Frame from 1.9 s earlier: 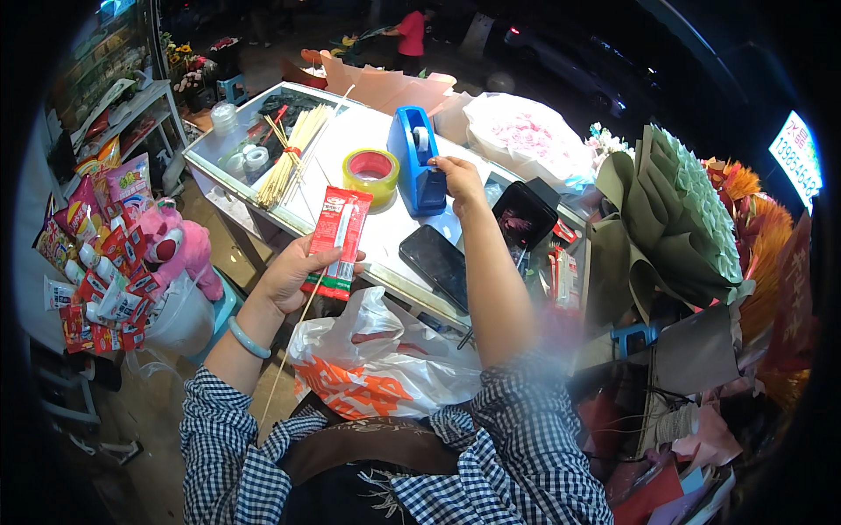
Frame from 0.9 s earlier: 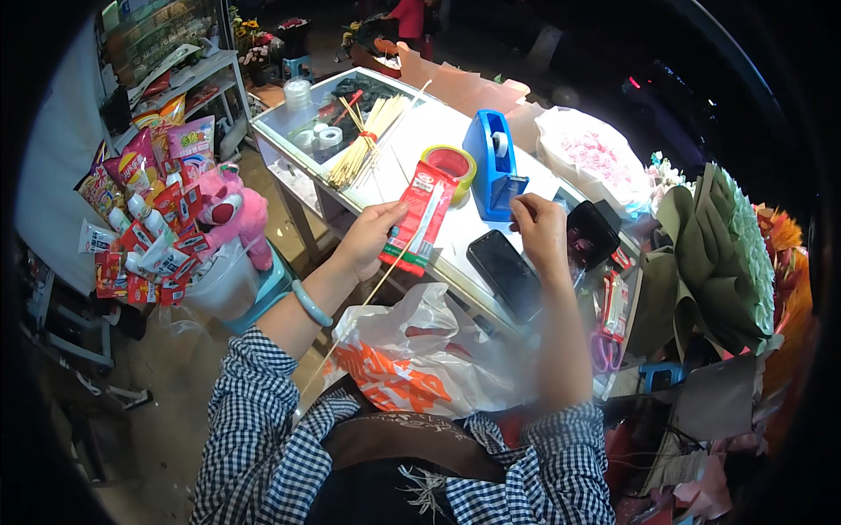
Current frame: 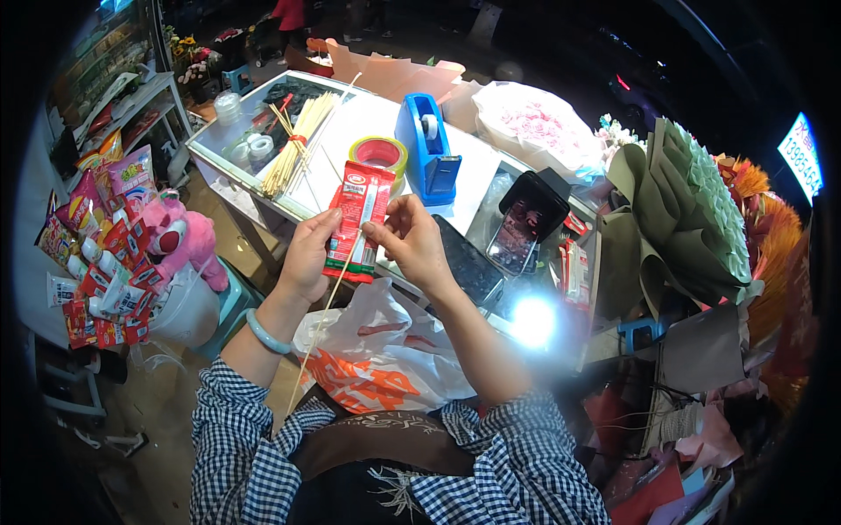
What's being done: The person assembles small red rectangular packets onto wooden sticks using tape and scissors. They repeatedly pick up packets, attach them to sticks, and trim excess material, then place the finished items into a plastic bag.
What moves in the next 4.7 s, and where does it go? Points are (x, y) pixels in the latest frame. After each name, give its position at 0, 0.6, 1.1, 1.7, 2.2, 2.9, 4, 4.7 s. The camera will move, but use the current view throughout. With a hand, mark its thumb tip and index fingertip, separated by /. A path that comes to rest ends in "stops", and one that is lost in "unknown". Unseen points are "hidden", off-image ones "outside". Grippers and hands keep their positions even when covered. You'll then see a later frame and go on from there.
red snack packet on a wooden stick: (359, 222) (354, 211) (343, 214) (293, 193) (300, 196) (325, 197) (258, 228) (267, 195)
thin wooden skewer: hidden hidden hidden hidden hidden hidden (311, 160) (511, 305)
left hand: (336, 209)/(359, 211) (322, 201)/(353, 198) (317, 194)/(365, 194) (297, 185)/(319, 180) (279, 176)/(329, 179) (306, 182)/(350, 193) (258, 219)/(279, 211) (278, 195)/(296, 168)
right hand: (366, 225)/(382, 218) (373, 210)/(370, 199) (396, 183)/(405, 161) (441, 138)/(439, 149) (461, 174)/(459, 177) (334, 232)/(331, 212) (322, 188)/(321, 180) (541, 337)/(531, 308)

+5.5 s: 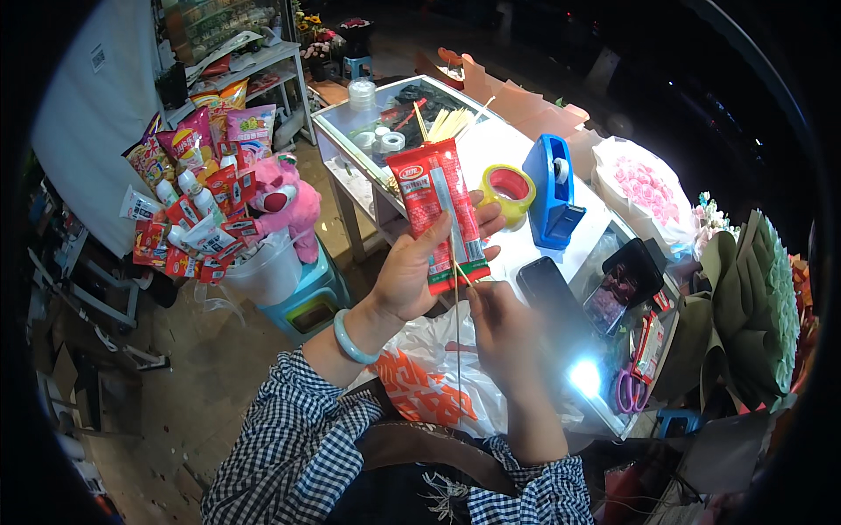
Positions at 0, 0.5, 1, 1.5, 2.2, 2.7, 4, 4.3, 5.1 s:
red snack packet on a wooden stick: (439, 217) (444, 223) (444, 224) (446, 211) (424, 196) (427, 202) (457, 175) (443, 166) (452, 219)
thin wooden skewer: (478, 295) (480, 290) (475, 277) (476, 289) (458, 309) (465, 305) (458, 298) (454, 294) (410, 313)
left hand: (446, 209)/(477, 193) (451, 218)/(481, 202) (468, 236)/(482, 216) (471, 231)/(481, 212) (437, 200)/(459, 193) (451, 225)/(463, 210) (411, 204)/(462, 196) (437, 224)/(460, 213) (432, 262)/(435, 245)
right hand: (473, 294)/(479, 293) (476, 290)/(480, 292) (474, 285)/(477, 284) (467, 273)/(472, 269) (464, 317)/(442, 331) (471, 311)/(453, 327) (466, 302)/(444, 317) (462, 298)/(447, 298) (571, 190)/(566, 192)

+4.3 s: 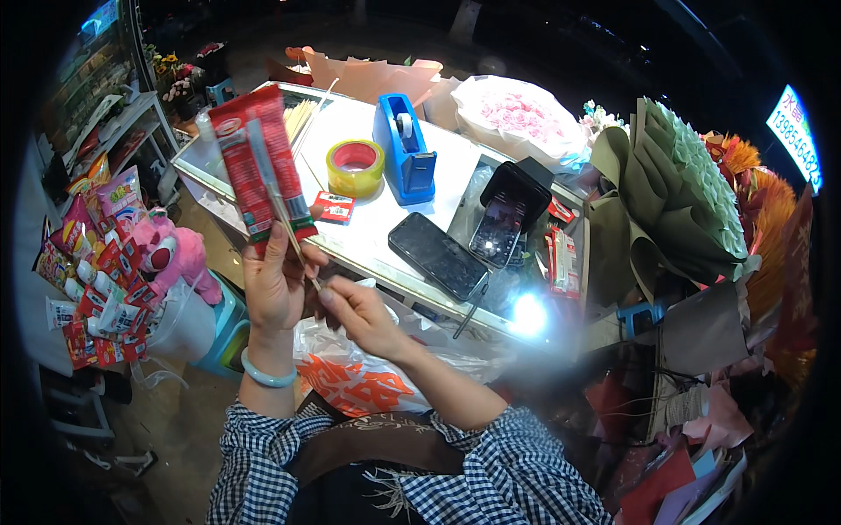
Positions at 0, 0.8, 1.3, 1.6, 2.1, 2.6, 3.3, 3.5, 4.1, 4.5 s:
red snack packet on a wooden stick: (263, 168) (293, 213) (296, 208) (309, 206) (323, 209) (320, 202) (308, 207) (291, 201) (316, 217) (252, 209)
thin wooden skewer: (317, 285) (287, 317) (314, 327) (326, 315) (338, 318) (336, 322) (319, 327) (316, 326) (335, 332) (300, 306)
left hand: (271, 225)/(293, 205) (288, 262)/(287, 244) (302, 255)/(300, 228) (327, 258)/(313, 218) (340, 268)/(327, 221) (310, 259)/(324, 233) (307, 253)/(321, 232) (303, 250)/(315, 229) (329, 264)/(336, 234) (264, 234)/(283, 222)
right hand: (329, 285)/(318, 290) (422, 140)/(418, 143) (437, 181)/(442, 185) (409, 205)/(405, 207) (330, 255)/(344, 242) (328, 252)/(349, 231) (329, 264)/(339, 265) (329, 261)/(326, 266) (319, 265)/(310, 237) (420, 151)/(432, 149)

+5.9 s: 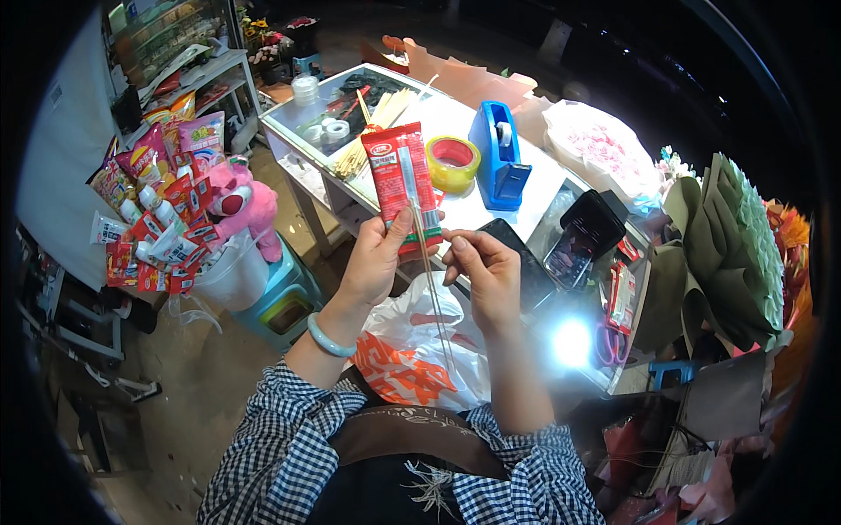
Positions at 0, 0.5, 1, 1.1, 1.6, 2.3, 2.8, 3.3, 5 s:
red snack packet on a wooden stick: (403, 190) (408, 192) (408, 201) (400, 201) (372, 236) (349, 207) (303, 164) (353, 161) (338, 205)
thin wooden skewer: (438, 299) (442, 299) hidden hidden hidden (420, 259) (393, 255) (413, 273) (452, 264)
left hand: (403, 208)/(428, 208) (395, 204)/(431, 222) (435, 232)/(446, 231) (435, 232)/(446, 231) (419, 247)/(428, 230) (407, 234)/(404, 206) (353, 204)/(343, 159) (378, 244)/(383, 180) (443, 257)/(445, 251)
right hand: (458, 241)/(445, 237) (450, 231)/(433, 233) (448, 234)/(430, 252) (446, 237)/(427, 258) (432, 250)/(414, 283) (412, 268)/(427, 271) (413, 285)/(407, 273) (423, 296)/(405, 298) (601, 357)/(615, 333)

